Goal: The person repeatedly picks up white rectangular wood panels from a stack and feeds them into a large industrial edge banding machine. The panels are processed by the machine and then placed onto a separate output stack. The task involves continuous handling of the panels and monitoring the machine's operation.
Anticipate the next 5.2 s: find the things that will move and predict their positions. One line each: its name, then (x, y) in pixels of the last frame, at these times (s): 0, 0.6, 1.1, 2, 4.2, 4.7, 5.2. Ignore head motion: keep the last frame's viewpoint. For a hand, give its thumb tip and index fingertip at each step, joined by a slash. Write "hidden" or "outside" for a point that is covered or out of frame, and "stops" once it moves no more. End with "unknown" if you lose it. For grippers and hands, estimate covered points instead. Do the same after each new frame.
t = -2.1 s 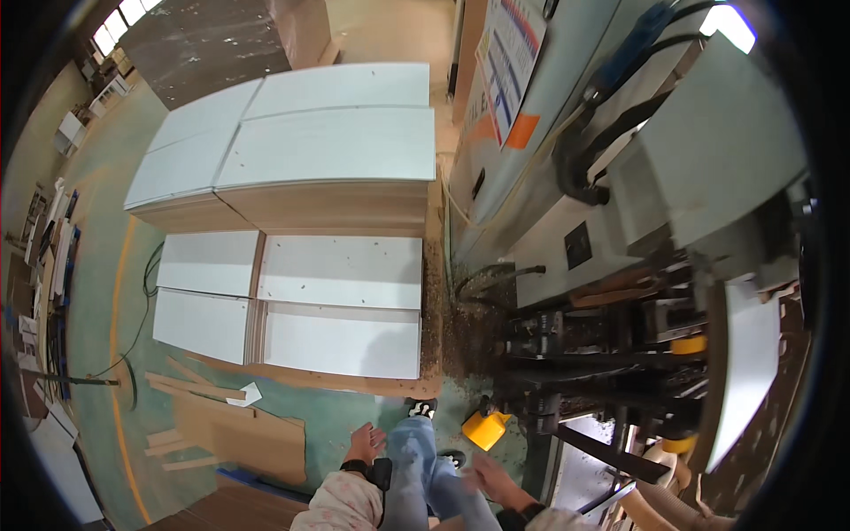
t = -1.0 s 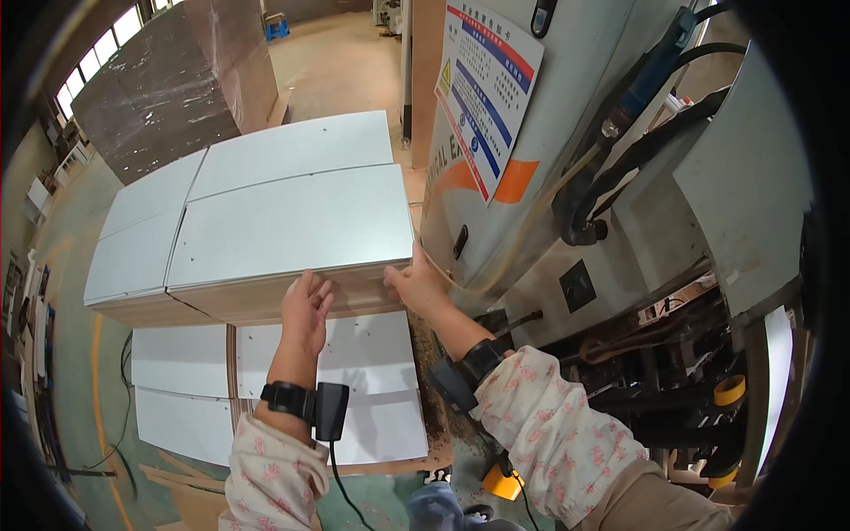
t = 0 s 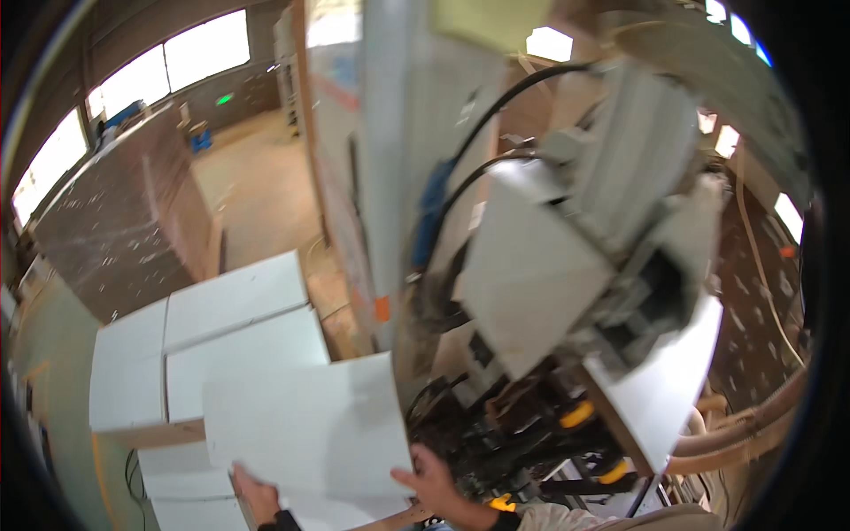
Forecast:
white rectangular wood panel: (308, 438) (591, 451) (634, 364) (668, 346) (637, 323) (637, 324) (610, 332)
left hand: (255, 465)/(251, 454) outside (555, 484)/(524, 472) (610, 433)/(591, 416) unknown
right hand: (393, 469)/(396, 456) (704, 449)/(697, 441) (672, 386)/(683, 378) (696, 349)/(682, 337) (678, 327)/(680, 327) (678, 325)/(680, 328) (654, 349)/(657, 345)

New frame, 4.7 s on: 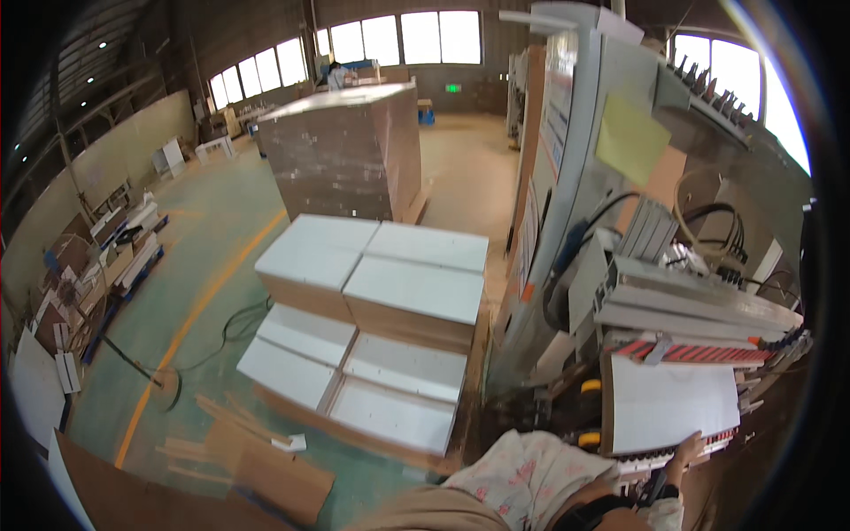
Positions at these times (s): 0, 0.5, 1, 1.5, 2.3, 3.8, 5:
white rectangular wood panel: (671, 404) (650, 404) (684, 395) (684, 397) (698, 374) (695, 379) (702, 380)
right hand: (700, 431)/(702, 439) (675, 444)/(681, 446) (617, 492)/(612, 485) (607, 481)/(603, 473) (687, 428)/(677, 421) (698, 406)/(685, 429) (695, 401)/(677, 423)

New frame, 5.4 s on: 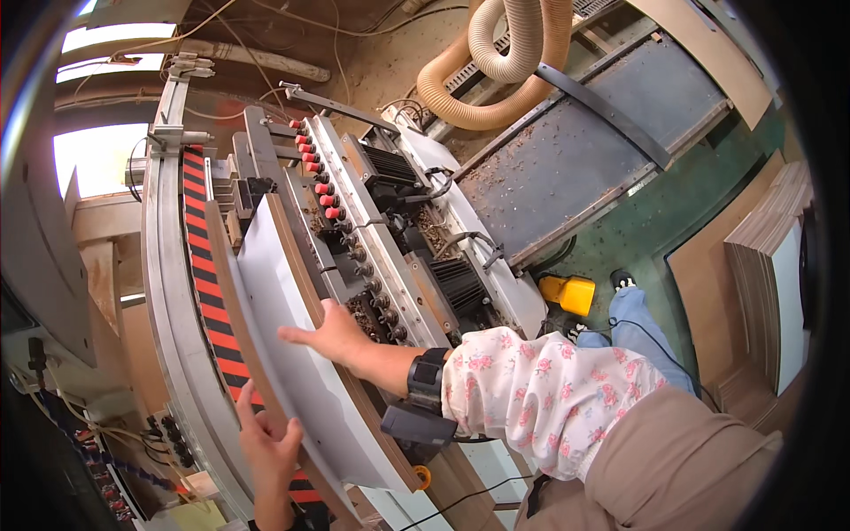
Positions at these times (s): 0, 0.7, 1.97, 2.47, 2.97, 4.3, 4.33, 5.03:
white rectangular wood panel: (258, 358) (285, 334) hidden hidden (333, 396) stops
white rectangular wood panel: (316, 348) (455, 319) (780, 303) (786, 312) hidden hidden hidden hidden
white rectangular wood panel: hidden hidden hidden hidden hidden (533, 465) (533, 465) (534, 448)
left hand: (289, 424)/(249, 384) (357, 390)/(309, 353) (750, 234)/(743, 230) (769, 260)/(755, 252) (614, 343)/(620, 345) (605, 441)/(608, 431) (607, 442)/(610, 433) (581, 458)/(584, 450)
right hand: (286, 337)/(329, 304) (533, 317)/(517, 296) (774, 333)/(762, 321) (780, 339)/(766, 333) (689, 217)/(669, 218) (559, 433)/(552, 417) (563, 425)/(558, 408) (560, 392)/(554, 379)

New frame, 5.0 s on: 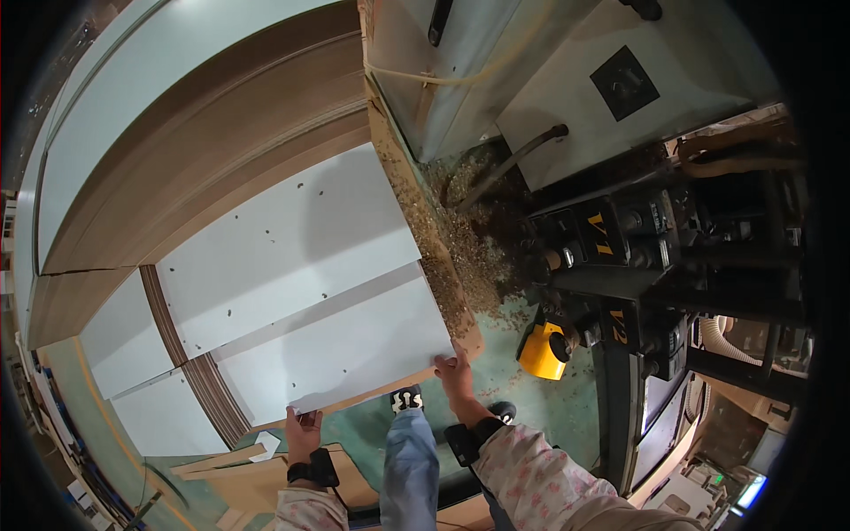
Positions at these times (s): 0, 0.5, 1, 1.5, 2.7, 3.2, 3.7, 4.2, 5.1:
white rectangular wood panel: (335, 348) (338, 348) (354, 363) outside hidden hidden hidden hidden hidden
left hand: (287, 407)/(301, 405) (289, 409)/(301, 407) (307, 432)/(320, 425) (356, 511)/(369, 502) unknown
right hand: (438, 359)/(451, 342) (446, 360)/(457, 349) (441, 363)/(432, 356) (545, 485)/(549, 463) unknown

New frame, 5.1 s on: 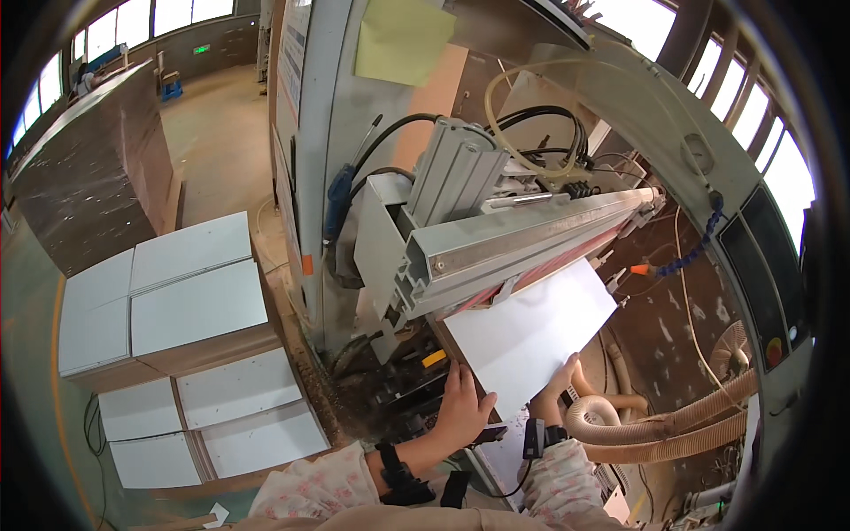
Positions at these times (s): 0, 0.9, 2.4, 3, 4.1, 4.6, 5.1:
white rectangular wood panel: (588, 321) (588, 321) (588, 321) (588, 321) (605, 464) outside outside
white rectangular wood panel: (534, 332) (545, 330) (561, 325) (575, 316) (561, 304) hidden hidden
left hand: (493, 395)/(462, 363) (488, 406)/(468, 369) (555, 350)/(553, 329) (571, 327)/(581, 312) (538, 329)/(539, 315) (537, 496)/(514, 484) outside
right hand: (576, 355)/(561, 343) (559, 360)/(553, 357) (542, 448)/(529, 441) (552, 365)/(533, 356) (578, 487)/(574, 478) outside outside

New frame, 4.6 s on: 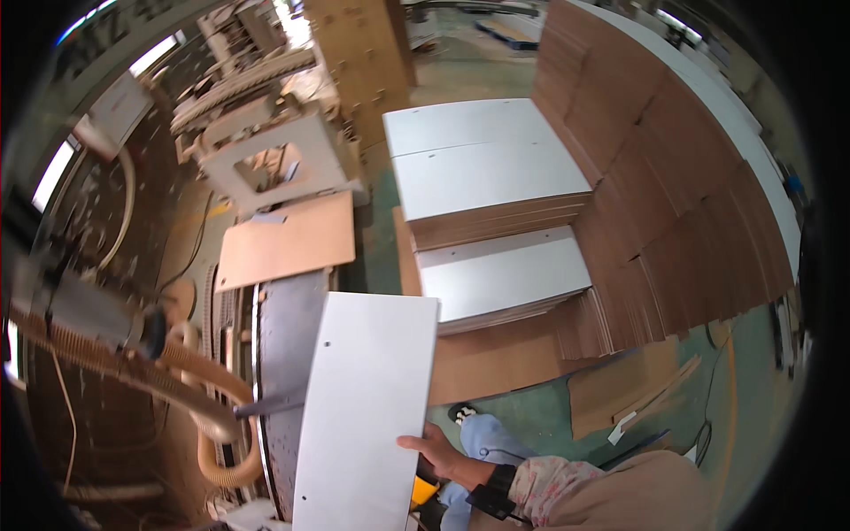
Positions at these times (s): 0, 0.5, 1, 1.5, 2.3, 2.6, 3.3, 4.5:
white rectangular wood panel: (365, 412) (493, 303) (509, 271) (472, 280) hidden hidden hidden hidden
left hand: outside (412, 364)/(415, 371) (439, 323)/(434, 322) (451, 412)/(452, 411) outside outside (580, 492)/(575, 487) (589, 503)/(579, 502)
right hand: (402, 438)/(396, 427) (516, 331)/(507, 333) (531, 298)/(521, 317) (463, 342)/(470, 353) outside outside (499, 522)/(486, 520) outside

